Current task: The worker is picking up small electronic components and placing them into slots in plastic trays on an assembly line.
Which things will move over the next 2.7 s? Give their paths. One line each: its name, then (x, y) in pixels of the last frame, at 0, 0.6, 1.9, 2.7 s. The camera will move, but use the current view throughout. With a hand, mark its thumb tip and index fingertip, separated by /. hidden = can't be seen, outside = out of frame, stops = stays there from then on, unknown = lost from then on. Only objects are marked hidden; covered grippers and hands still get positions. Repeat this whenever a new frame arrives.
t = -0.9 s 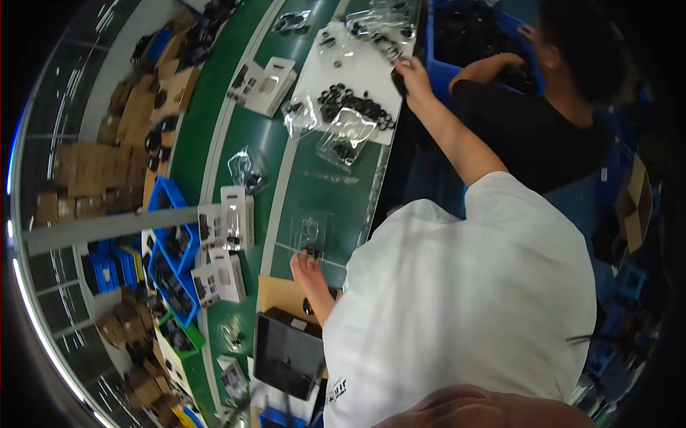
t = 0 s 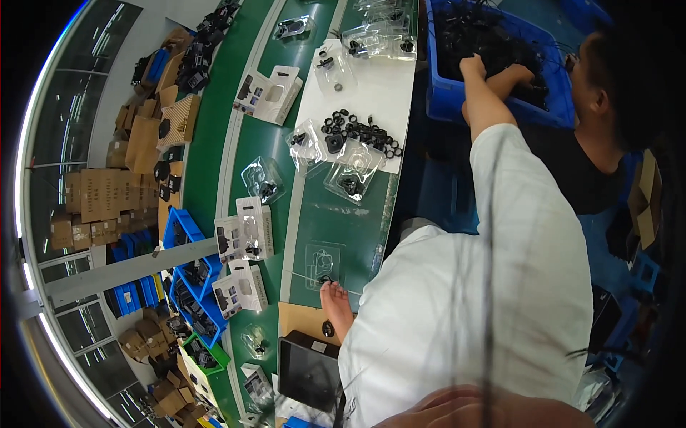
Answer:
black webcam with cable: hidden hidden (285, 418) (289, 360)
left hand: (326, 285)/(329, 281) (307, 332)/(304, 329) (279, 414)/(279, 411) (278, 356)/(281, 349)
right hand: (468, 59)/(472, 53) (349, 245)/(332, 242) (308, 345)/(301, 350) (291, 358)/(288, 353)

